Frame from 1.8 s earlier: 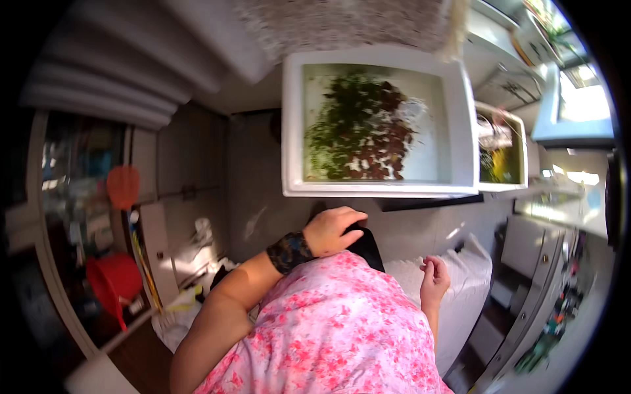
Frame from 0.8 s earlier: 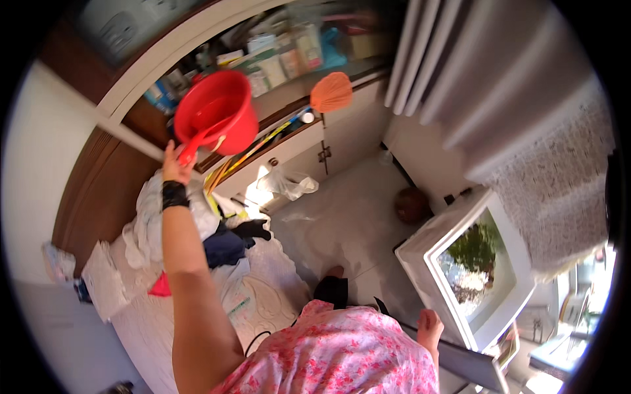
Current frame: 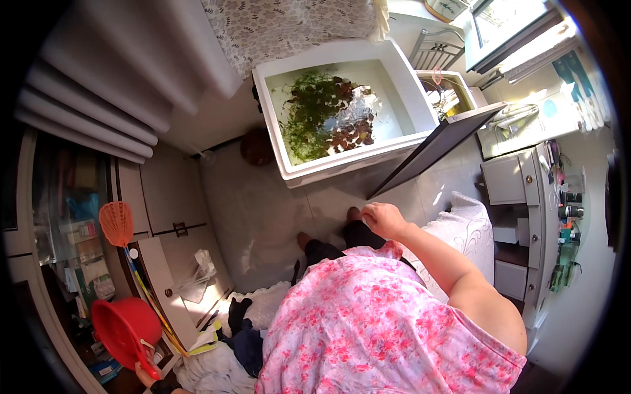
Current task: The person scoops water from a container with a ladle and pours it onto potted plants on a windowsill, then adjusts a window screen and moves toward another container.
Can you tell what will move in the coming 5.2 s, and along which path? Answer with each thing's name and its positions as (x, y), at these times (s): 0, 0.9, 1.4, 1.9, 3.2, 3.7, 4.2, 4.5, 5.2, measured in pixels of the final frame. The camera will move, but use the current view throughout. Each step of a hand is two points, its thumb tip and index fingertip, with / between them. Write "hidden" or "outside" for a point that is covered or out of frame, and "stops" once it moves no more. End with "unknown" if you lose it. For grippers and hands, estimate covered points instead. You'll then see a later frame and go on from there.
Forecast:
red plastic bucket: (127, 332) (206, 274) (371, 185) (536, 151) (538, 113) (526, 94) (522, 80) (521, 71) (520, 50)
red plastic ladle: (124, 341) (210, 294) (391, 194) (547, 154) (544, 115) (549, 89) (545, 80) (538, 72) (537, 47)
left hand: (138, 359)/(140, 350) (229, 333)/(220, 314) (378, 256)/(360, 229) (494, 163)/(492, 159) (522, 123)/(522, 122) (513, 104)/(510, 98) (519, 89)/(516, 86) (516, 80)/(511, 74) (515, 55)/(511, 51)
right hand: (366, 217)/(365, 216) (450, 179)/(447, 176) (469, 188)/(466, 186) (489, 204)/(488, 198) (538, 142)/(531, 140) (537, 115)/(533, 114) (535, 100)/(534, 95) (529, 90)/(526, 86) (539, 71)/(533, 68)

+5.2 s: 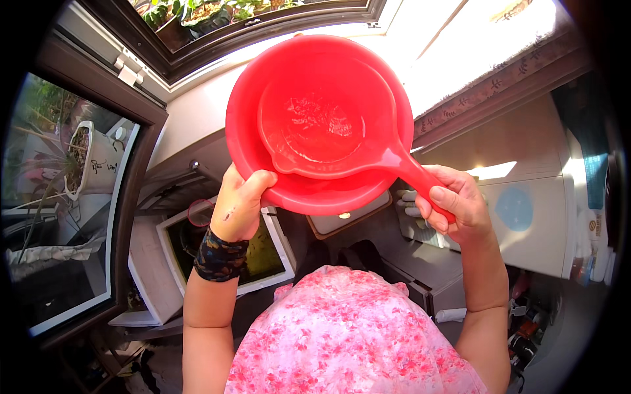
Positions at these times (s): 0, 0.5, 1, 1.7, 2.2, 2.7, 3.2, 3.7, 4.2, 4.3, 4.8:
red plastic bucket: (319, 126) (296, 101) (255, 81) (215, 92) (217, 87) (216, 101) (206, 113) (206, 120) (207, 118) (208, 119) (200, 116)
red plastic ladle: (330, 118) (307, 83) outside outside outside outside outside outside outside outside outside
left hand: (271, 174)/(276, 152) (237, 151)/(249, 136) (204, 130)/(214, 120) (187, 147)/(189, 132) (192, 137)/(189, 126) (203, 155)/(189, 147) (190, 160)/(176, 153) (192, 181)/(181, 160) (204, 178)/(186, 162) (201, 179)/(184, 164) (191, 160)/(183, 150)
right hand: (433, 188)/(409, 170) (444, 158)/(405, 138) outside outside outside outside outside outside outside outside outside

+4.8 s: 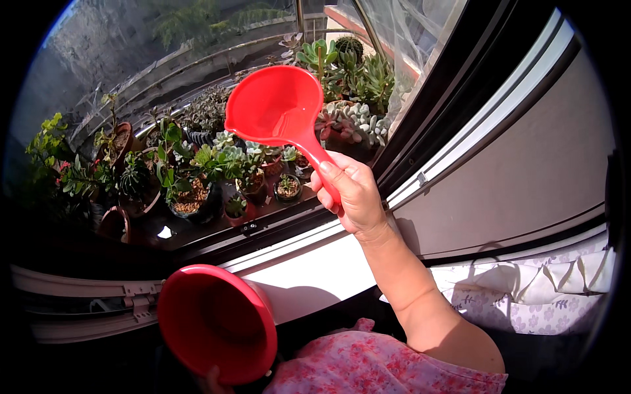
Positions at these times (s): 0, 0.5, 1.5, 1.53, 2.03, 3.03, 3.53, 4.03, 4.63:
red plastic bucket: (217, 324) (218, 326) (227, 327) (227, 327) (230, 330) (219, 315) (225, 321) (230, 321) (230, 321)
red plastic ladle: (276, 106) (248, 108) (260, 44) (260, 43) (255, 63) (181, 102) (113, 139) (108, 151) (104, 156)
left hand: (222, 369)/(213, 359) (218, 369)/(202, 352) (213, 370)/(211, 359) (214, 370)/(212, 360) (236, 379)/(224, 374) (206, 356)/(194, 339) (212, 366)/(195, 349) (215, 369)/(198, 355) (214, 369)/(201, 354)
right hand: (326, 161)/(312, 160) (299, 157)/(287, 162) (321, 73)/(311, 85) (322, 71)/(312, 82) (310, 85)/(301, 91) (243, 94)/(238, 105) (155, 131)/(154, 138) (146, 149)/(145, 153) (149, 152)/(141, 144)

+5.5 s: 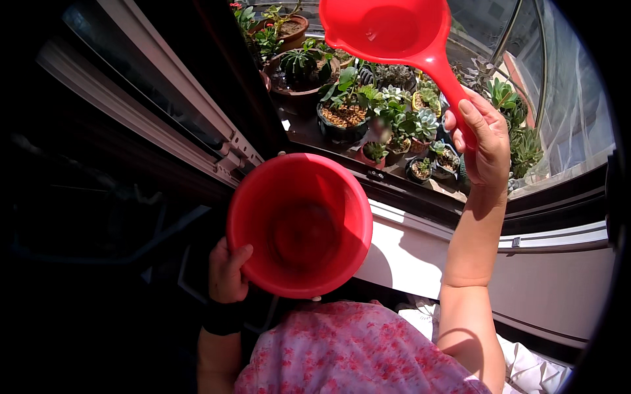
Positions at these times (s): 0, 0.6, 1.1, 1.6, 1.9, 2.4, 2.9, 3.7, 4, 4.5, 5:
red plastic bucket: (300, 226) (308, 221) (312, 221) (296, 216) (292, 215) (287, 229) (287, 233) (282, 236) (279, 240) (278, 243) (290, 226)
red plastic ladle: (388, 25) (330, 198) (312, 218) (320, 197) (362, 42) (357, 12) (344, 17) (336, 16) (330, 14) (317, 11) outside
left hand: (249, 246)/(251, 235) (258, 221)/(261, 228) (261, 217)/(260, 228) (236, 214)/(241, 222) (228, 225)/(238, 218) (228, 245)/(232, 233) (233, 250)/(227, 238) (246, 271)/(225, 244) (247, 280)/(224, 251) (247, 280)/(222, 256) (240, 248)/(239, 231)
right hand: (465, 101)/(449, 85) (428, 270)/(421, 248) (384, 257)/(377, 247) (440, 235)/(415, 226) (492, 120)/(460, 107) (388, 31)/(383, 33) (374, 32)/(371, 36) (351, 31)/(350, 33) (346, 32)/(345, 31) (354, 31)/(348, 25) (420, 33)/(416, 24)

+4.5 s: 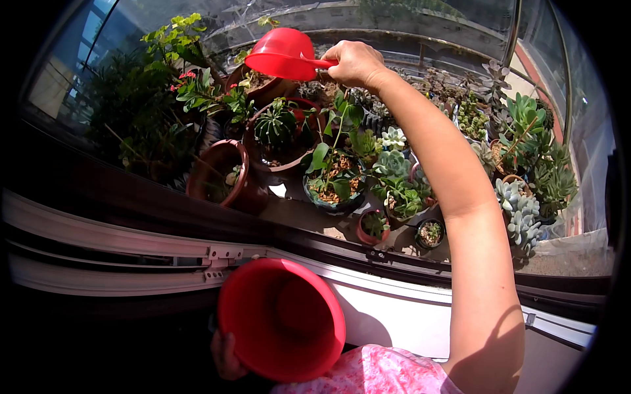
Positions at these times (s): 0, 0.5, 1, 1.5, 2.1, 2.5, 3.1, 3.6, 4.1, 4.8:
red plastic bucket: (282, 319) (286, 314) (300, 332) (338, 317) (358, 284) (372, 295) (384, 328) (406, 347) (371, 273) (293, 337)
red plastic ladle: (283, 55) (333, 25) (454, 175) (462, 290) (416, 301) (417, 301) (419, 300) (420, 288) (453, 284) (519, 170)
left hand: (255, 353)/(230, 335) (240, 337)/(240, 318) (240, 343)/(239, 344) (236, 319)/(230, 330) (262, 267)/(237, 287) (289, 278)/(268, 302) (309, 324)/(295, 356) (332, 352)/(325, 389) (226, 279)/(218, 290) (210, 355)/(220, 334)
right hand: (332, 70)/(325, 61) (408, 68)/(403, 52) (487, 294)/(492, 267) (475, 366)/(474, 345) (456, 360)/(441, 348) (456, 358)/(441, 343) (455, 360)/(438, 348) (455, 356)/(442, 337) (482, 362)/(470, 339) (547, 282)/(532, 261)

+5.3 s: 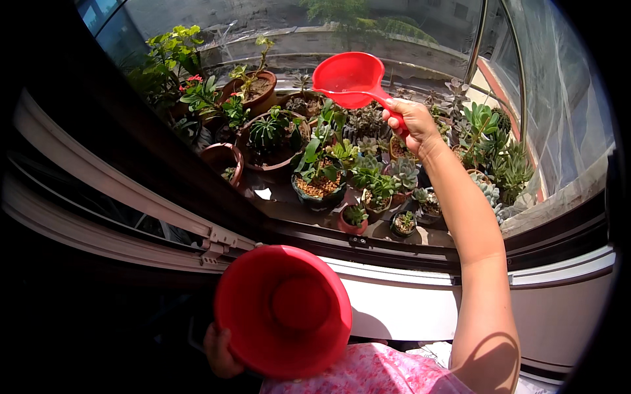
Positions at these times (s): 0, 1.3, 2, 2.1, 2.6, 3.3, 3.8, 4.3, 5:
red plastic ladle: (350, 80) (332, 69) (283, 64) (276, 68) (272, 58) (267, 78) (227, 83) (276, 65) (455, 187)
left hand: (250, 345)/(226, 331) (258, 346)/(237, 327) (258, 351)/(233, 331) (258, 350)/(234, 332) (260, 351)/(237, 337) (259, 347)/(233, 327) (262, 354)/(232, 332) (250, 341)/(237, 325) (239, 324)/(243, 309)
right hand: (387, 100)/(385, 106) (348, 78)/(347, 82) (291, 56)/(291, 59) (277, 59)/(277, 62) (258, 77)/(267, 74) (278, 82)/(279, 87) (250, 103)/(252, 100) (310, 60)/(306, 68) (472, 273)/(470, 253)

